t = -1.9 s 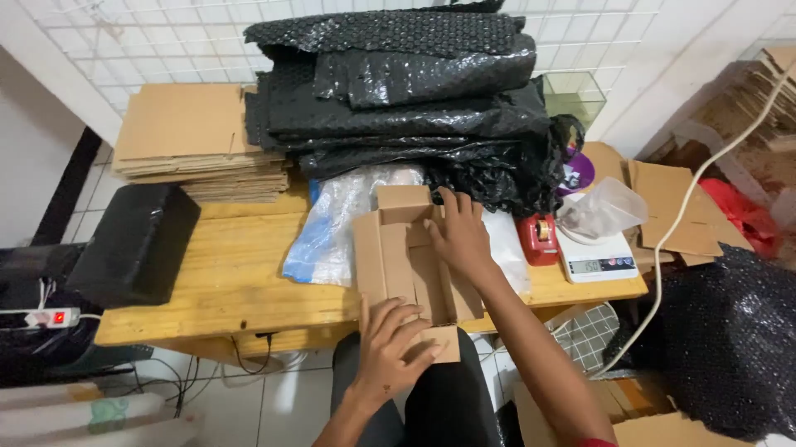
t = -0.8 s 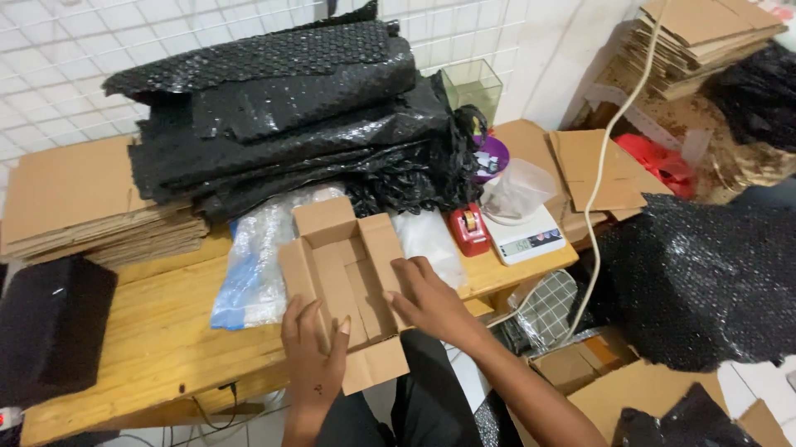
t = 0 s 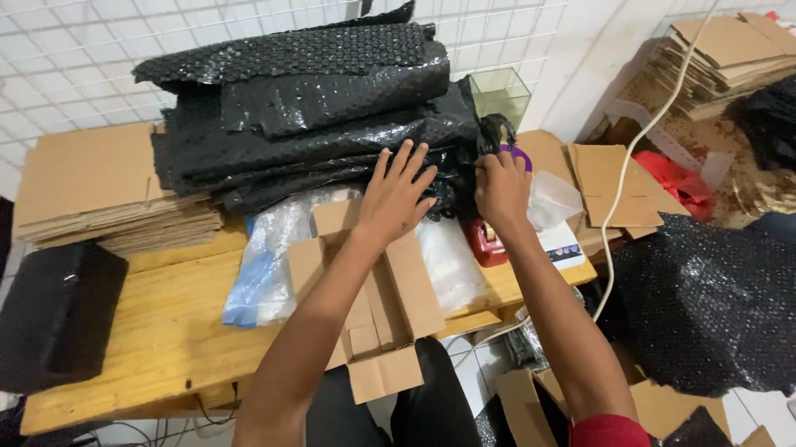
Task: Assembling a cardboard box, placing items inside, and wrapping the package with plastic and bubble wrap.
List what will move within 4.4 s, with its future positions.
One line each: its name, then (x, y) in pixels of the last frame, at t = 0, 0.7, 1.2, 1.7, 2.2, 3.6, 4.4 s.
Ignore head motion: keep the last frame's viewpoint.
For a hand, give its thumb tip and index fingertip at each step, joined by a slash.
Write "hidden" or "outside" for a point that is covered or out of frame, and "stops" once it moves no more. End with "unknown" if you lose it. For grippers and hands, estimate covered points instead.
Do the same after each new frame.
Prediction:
black plastic bag: (470, 176) (508, 155) (506, 273) (408, 325) (384, 345) (457, 308) (430, 291)
left hand: (434, 199)/(434, 170) (437, 203)/(435, 149) (444, 274)/(433, 222) (328, 294)/(322, 289) (283, 334)/(272, 333) (378, 329)/(349, 335) (354, 288)/(351, 291)
right hand: (477, 172)/(480, 166) (571, 149)/(568, 138) (557, 233)/(551, 234) (492, 237)/(486, 232) (475, 266)/(466, 248) (559, 204)/(551, 220) (536, 211)/(531, 210)

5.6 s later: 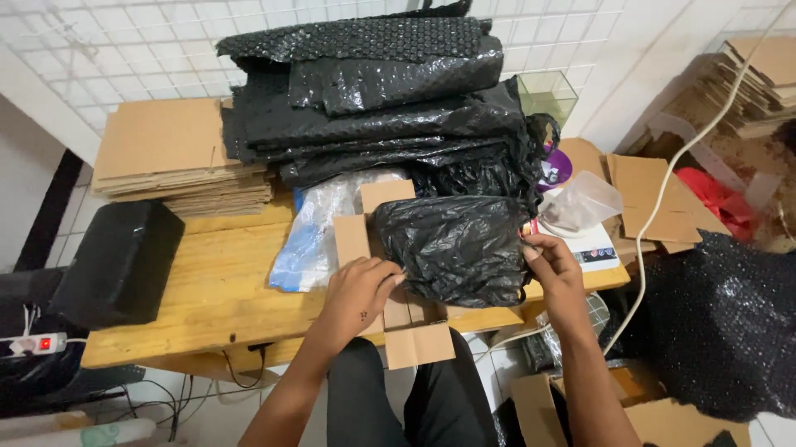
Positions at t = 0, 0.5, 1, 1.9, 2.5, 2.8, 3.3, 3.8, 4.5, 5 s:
black plastic bag: (454, 248) (459, 241) (456, 243) (452, 248) (447, 255) (451, 252) (437, 249) (465, 266) (454, 260) (445, 266)
left hand: (398, 277)/(400, 279) (387, 280)/(391, 270) (370, 262)/(373, 255) (360, 250)/(372, 230) (365, 254)/(365, 250) (359, 252)/(375, 229) (357, 267)/(380, 232) (397, 297)/(425, 274) (405, 314)/(407, 263) (418, 333)/(416, 319)
right hand: (530, 251)/(528, 239) (549, 250)/(549, 235) (548, 265)/(551, 246) (533, 271)/(529, 256) (497, 297)/(497, 251) (518, 288)/(516, 264) (553, 290)/(545, 268) (458, 185)/(453, 176) (424, 187)/(424, 187) (385, 242)/(378, 230)

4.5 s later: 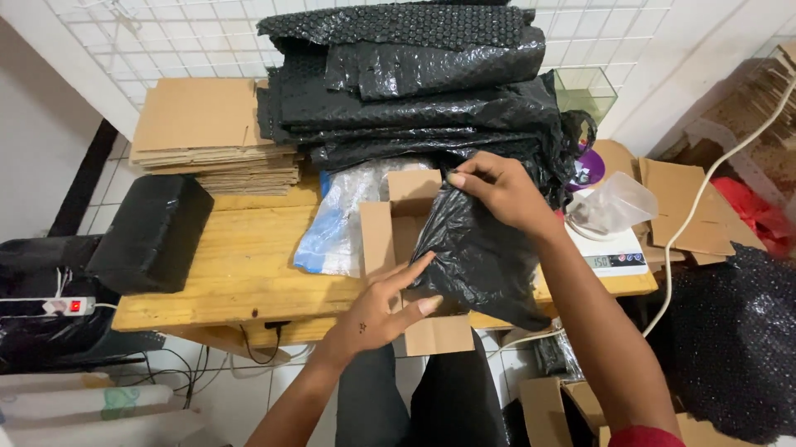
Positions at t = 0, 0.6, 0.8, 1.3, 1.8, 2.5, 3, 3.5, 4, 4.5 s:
black plastic bag: (479, 255) (465, 261) (489, 240) (486, 241) (466, 245) (498, 249) (517, 227) stops
left hand: (427, 304)/(432, 254) (437, 324)/(435, 311) (429, 288)/(433, 280) (438, 277)/(438, 257) (438, 291)/(445, 221) (447, 276)/(462, 206) (575, 213)/(583, 189) (618, 184)/(594, 168) (585, 186)/(583, 179) (596, 191)/(594, 183)
right hand: (453, 180)/(452, 179) (407, 233)/(400, 220) (404, 240)/(399, 226) (428, 232)/(422, 207) (457, 256)/(468, 206) (522, 228)/(538, 190) (667, 186)/(684, 172) (629, 202)/(637, 191) (624, 206)/(622, 199) (625, 201)/(635, 189)

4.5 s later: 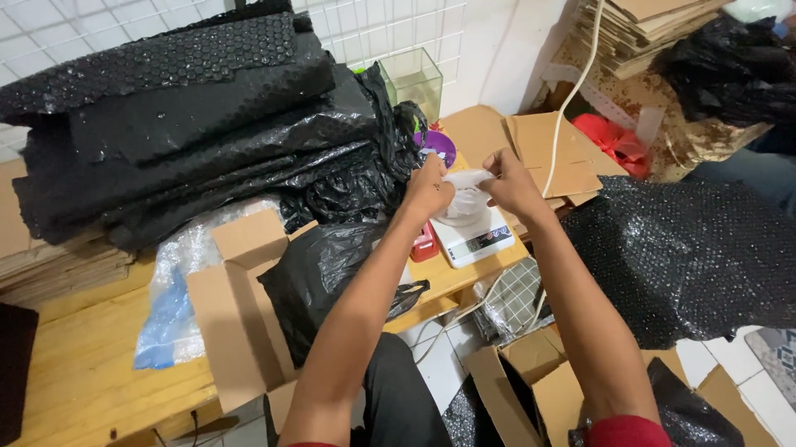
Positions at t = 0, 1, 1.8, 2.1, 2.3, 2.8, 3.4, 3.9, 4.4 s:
clear zip bag of small white pieces: (465, 197) (461, 190) (463, 186) (463, 183) (465, 182) (465, 181) (469, 180) stops
left hand: (445, 184)/(445, 175) (454, 159)/(459, 144) (439, 138)/(448, 143) (444, 140)/(449, 135) (444, 149)/(447, 136) (444, 139)/(449, 131) (445, 130)/(455, 133) (435, 138)/(440, 151) (437, 136)/(449, 142)
right hand: (479, 183)/(486, 168) (486, 181)/(483, 161) (506, 155)/(506, 149) (509, 157)/(509, 145) (503, 153)/(509, 148) (516, 146)/(518, 133) (517, 141)/(519, 136) (518, 142)/(513, 131) (517, 134)/(509, 129)

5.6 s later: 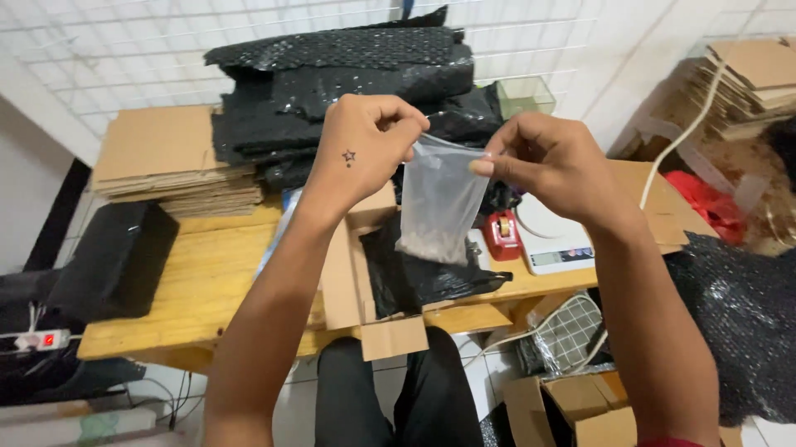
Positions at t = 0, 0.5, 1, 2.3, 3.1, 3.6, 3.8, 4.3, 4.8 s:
clear zip bag of small white pieces: (440, 200) (355, 228) (328, 242) (365, 248) (358, 226) (358, 224) (358, 221) (346, 218) (358, 220)
left hand: (407, 127)/(428, 130) (300, 177)/(332, 167) (270, 200)/(256, 160) (335, 273)/(380, 285) (326, 248)/(365, 251) (327, 244)/(359, 255) (320, 248)/(352, 256) (313, 240)/(352, 242) (322, 233)/(359, 249)
right hand: (480, 170)/(487, 158) (400, 183)/(393, 180) (349, 188)/(344, 187) (385, 166)/(385, 155) (388, 240)/(396, 254) (376, 268)/(379, 254) (388, 254)/(390, 249) (385, 263)/(392, 230) (393, 268)/(393, 267)

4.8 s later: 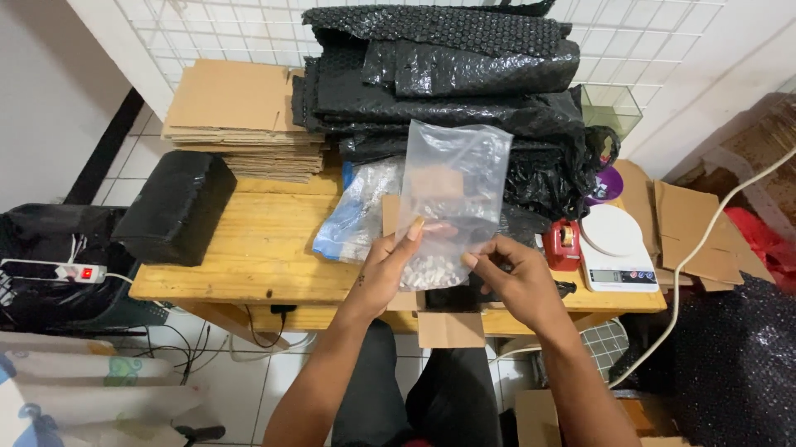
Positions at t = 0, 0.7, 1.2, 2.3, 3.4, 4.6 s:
clear zip bag of small white pieces: (449, 206) (451, 205) (454, 211) (444, 237) (436, 260) (433, 277)
left hand: (426, 215)/(455, 237) (425, 218)/(449, 234) (408, 228)/(432, 235) (421, 245)/(415, 278) (408, 224)/(423, 219) (426, 251)/(424, 246)
right hand: (469, 260)/(467, 259) (468, 257)/(481, 238) (481, 242)/(476, 257) (495, 237)/(486, 248) (453, 270)/(448, 250) (462, 254)/(452, 251)

